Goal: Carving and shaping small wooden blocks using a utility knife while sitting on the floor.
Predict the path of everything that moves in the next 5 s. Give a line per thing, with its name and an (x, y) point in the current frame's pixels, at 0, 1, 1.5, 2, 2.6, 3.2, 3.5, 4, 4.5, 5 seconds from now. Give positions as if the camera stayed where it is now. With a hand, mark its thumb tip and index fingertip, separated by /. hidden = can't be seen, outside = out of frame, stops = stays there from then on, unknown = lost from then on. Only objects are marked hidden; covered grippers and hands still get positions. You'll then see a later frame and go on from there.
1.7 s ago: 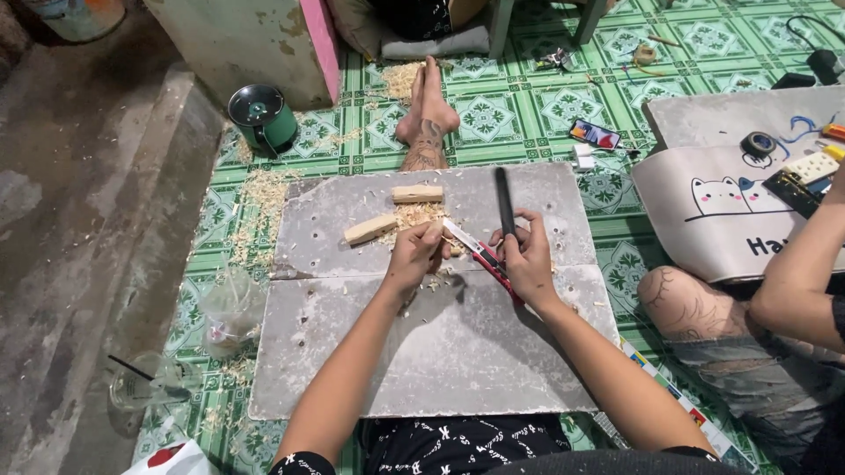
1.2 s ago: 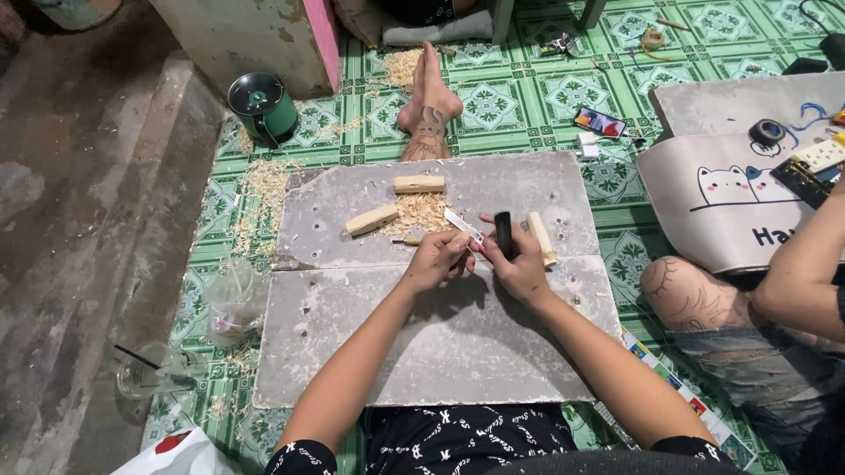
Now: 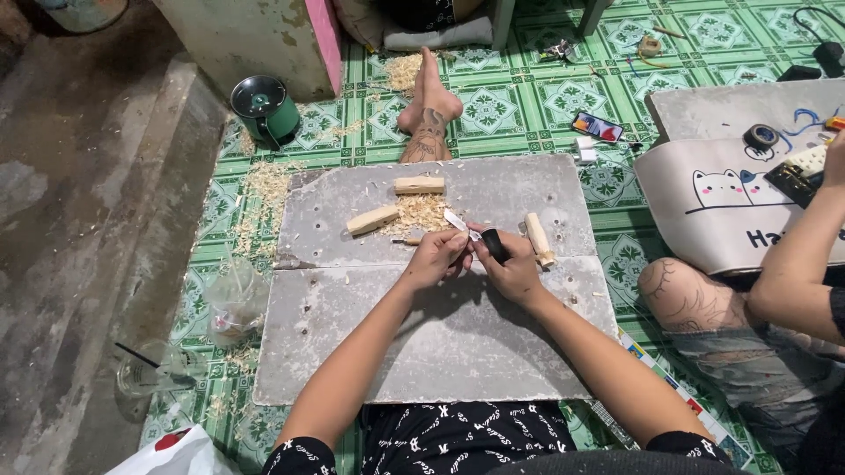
red utility knife: (473, 236) (472, 234) (470, 235) (470, 234) (469, 233) (471, 239) (474, 239) (486, 249) (473, 239) (485, 252)
black flat sanding file: (495, 245) (502, 247) (500, 251) (498, 252) (498, 253) (489, 247) (504, 239) (524, 224) (498, 242) (520, 227)
left hand: (466, 236)/(471, 248) (460, 230)/(465, 235) (453, 230)/(463, 225) (452, 228)/(463, 221) (451, 227)/(464, 213) (463, 262)/(478, 228) (459, 257)/(475, 231) (453, 242)/(461, 216) (463, 261)/(471, 233) (457, 255)/(467, 230)
right hand: (469, 239)/(477, 257) (473, 242)/(469, 243) (475, 241)/(469, 238) (472, 242)/(465, 238) (476, 244)/(469, 240) (460, 261)/(459, 248) (475, 250)/(475, 246) (489, 230)/(492, 232) (469, 254)/(469, 239) (483, 237)/(483, 230)

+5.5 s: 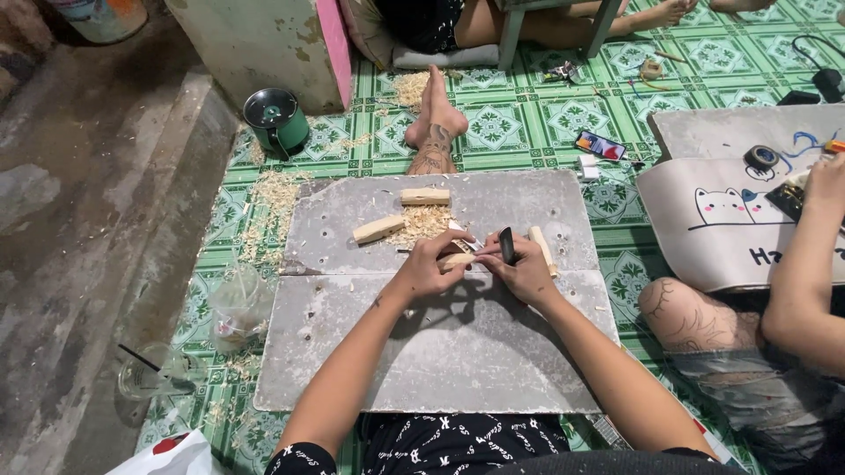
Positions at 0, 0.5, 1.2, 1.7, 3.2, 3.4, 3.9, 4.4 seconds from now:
small carved wooden piece: (457, 261) (447, 246) (444, 242) (442, 239) (466, 249) (451, 240) (448, 234) (465, 251)
red utility knife: (479, 249) (488, 261) (489, 258) (488, 258) (481, 268) stops
black flat sanding file: (507, 247) (522, 234) (517, 232) (517, 210) (468, 234) stops
left hand: (464, 270)/(474, 245) (454, 241)/(468, 229) (454, 240)/(468, 230) (452, 240)/(458, 217) (470, 261)/(465, 249) (459, 252)/(451, 239) (453, 247)/(449, 239) (470, 265)/(464, 253)
right hand: (477, 257)/(476, 251) (494, 238)/(491, 235) (498, 239)/(493, 228) (513, 223)/(493, 231) (483, 253)/(466, 248) (482, 253)/(464, 253) (481, 252)/(470, 265) (482, 252)/(470, 264)

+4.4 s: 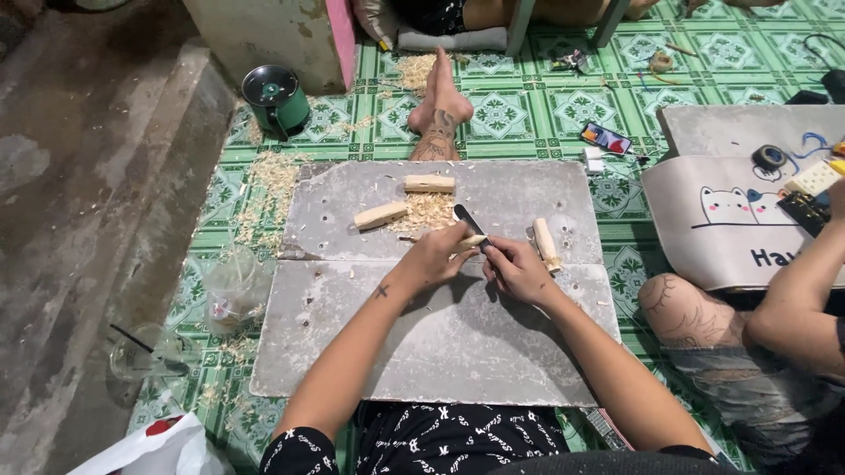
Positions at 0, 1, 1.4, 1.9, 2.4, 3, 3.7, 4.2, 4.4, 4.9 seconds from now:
small carved wooden piece: (470, 241) (463, 227) (441, 215) (450, 227) (447, 222) (456, 228) (456, 228) (483, 253) (495, 268) (496, 273)
red utility knife: (485, 256) (484, 251) (482, 239) (492, 247) (484, 241) (489, 238) (486, 238) (496, 251) stops
black flat sanding file: (471, 226) (476, 223) (488, 214) (514, 201) (497, 212) (482, 222) (480, 226) (511, 198) (524, 194) (523, 195)
left hand: (474, 257)/(469, 243) (471, 241)/(465, 228) (455, 222)/(444, 210) (459, 217)/(467, 223) (451, 215)/(465, 206) (458, 218)/(473, 212) (458, 221)/(476, 213) (494, 256)/(502, 239) (507, 272)/(516, 254) (505, 278)/(515, 253)
right hand: (488, 244)/(475, 256) (491, 242)/(480, 257) (500, 233)/(485, 237) (516, 223)/(504, 208) (502, 233)/(490, 221) (494, 244)/(483, 224) (494, 245)/(483, 225) (516, 229)/(500, 209) (524, 221)/(510, 202) (521, 223)/(510, 202)

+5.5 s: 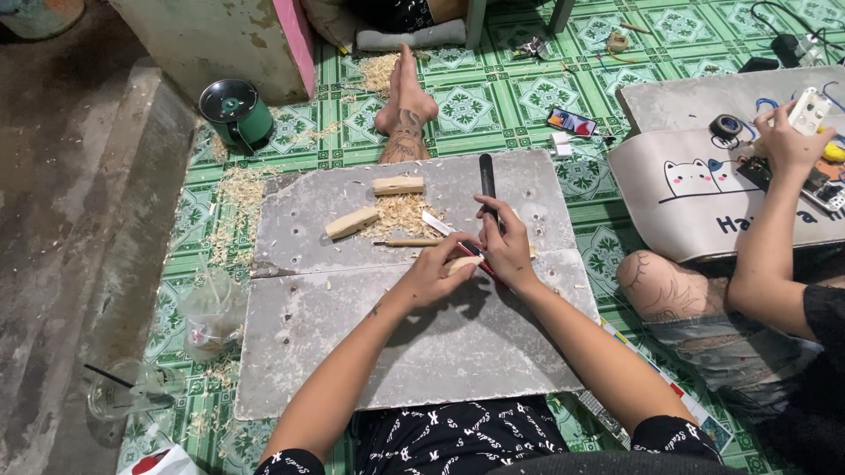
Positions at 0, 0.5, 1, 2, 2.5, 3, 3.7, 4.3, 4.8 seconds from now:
small carved wooden piece: (462, 264) (436, 240) (426, 234) (414, 227) (426, 234) (432, 238) (434, 235) (446, 245) (410, 220)
red utility knife: (471, 249) (469, 249) (453, 240) (450, 237) (453, 239) (453, 244) (456, 242) (446, 229) (461, 240)
black flat sanding file: (488, 187) (471, 200) (438, 218) (438, 216) (438, 216) (436, 214) (436, 210) (438, 209) (461, 193)
left hand: (477, 270)/(482, 244) (448, 238)/(455, 224) (442, 233)/(438, 225) (432, 227)/(428, 224) (448, 242)/(440, 241) (452, 247)/(444, 242) (455, 241)/(446, 233) (464, 252)/(458, 238) (426, 223)/(423, 207)
right hand: (490, 216)/(476, 196) (484, 225)/(477, 193) (454, 240)/(446, 220) (458, 240)/(445, 221) (456, 239)/(445, 221) (461, 240)/(447, 220) (464, 244)/(448, 219) (465, 245)/(448, 217) (483, 231)/(471, 201)

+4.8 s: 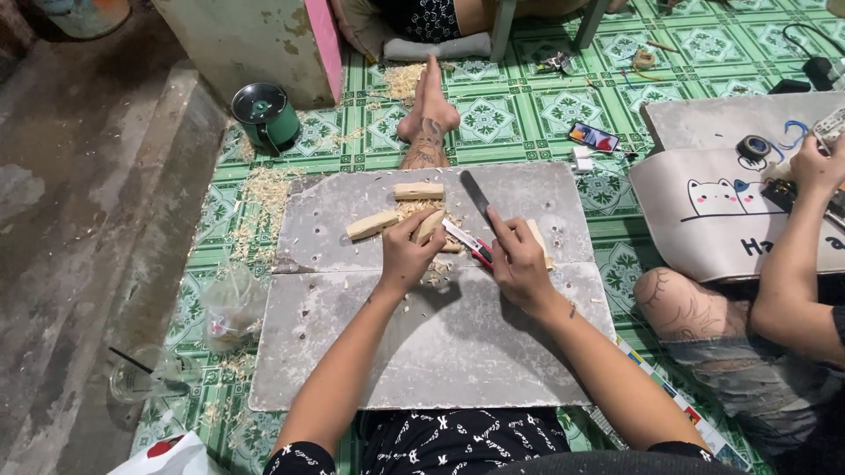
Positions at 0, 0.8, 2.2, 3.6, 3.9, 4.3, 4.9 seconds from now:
black flat sanding file: (479, 202) (450, 221) (454, 221) (502, 202) (499, 203) (494, 204) (488, 206)
left hand: (444, 230)/(441, 213) (445, 229)/(440, 223) (450, 230)/(455, 238) (422, 222)/(441, 211) (420, 222)/(434, 203) stops
right hand: (500, 240)/(488, 210) (479, 258)/(461, 228) (484, 257)/(465, 230) (510, 229)/(506, 196) (509, 230)/(504, 197) (505, 231)/(499, 199) (501, 233)/(493, 201)

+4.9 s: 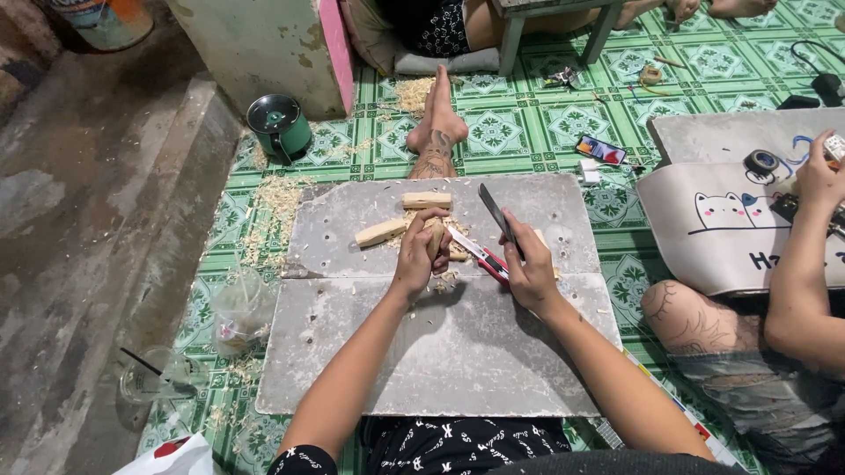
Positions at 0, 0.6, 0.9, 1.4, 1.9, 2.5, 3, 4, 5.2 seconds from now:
small carved wooden piece: (436, 237) (438, 233) (442, 238) (445, 246) (457, 252) (467, 256) (456, 245) (461, 250) (439, 262)
black flat sanding file: (498, 215) (493, 216) (489, 219) (456, 231) (458, 231) (461, 228) (484, 213) (461, 224) (480, 216)
left hand: (426, 229)/(442, 213) (438, 232)/(451, 219) (447, 233)/(458, 231) (459, 239)/(457, 255) (471, 251)/(455, 266) (486, 263)/(470, 267) (465, 244)/(468, 241) (477, 263)/(466, 255) (435, 254)/(461, 251)
right hand: (510, 242)/(502, 210) (505, 244)/(500, 211) (500, 245)/(496, 214) (483, 264)/(470, 241) (489, 263)/(474, 240) (492, 261)/(475, 236) (509, 251)/(496, 224) (493, 268)/(475, 235) (500, 255)/(488, 221)

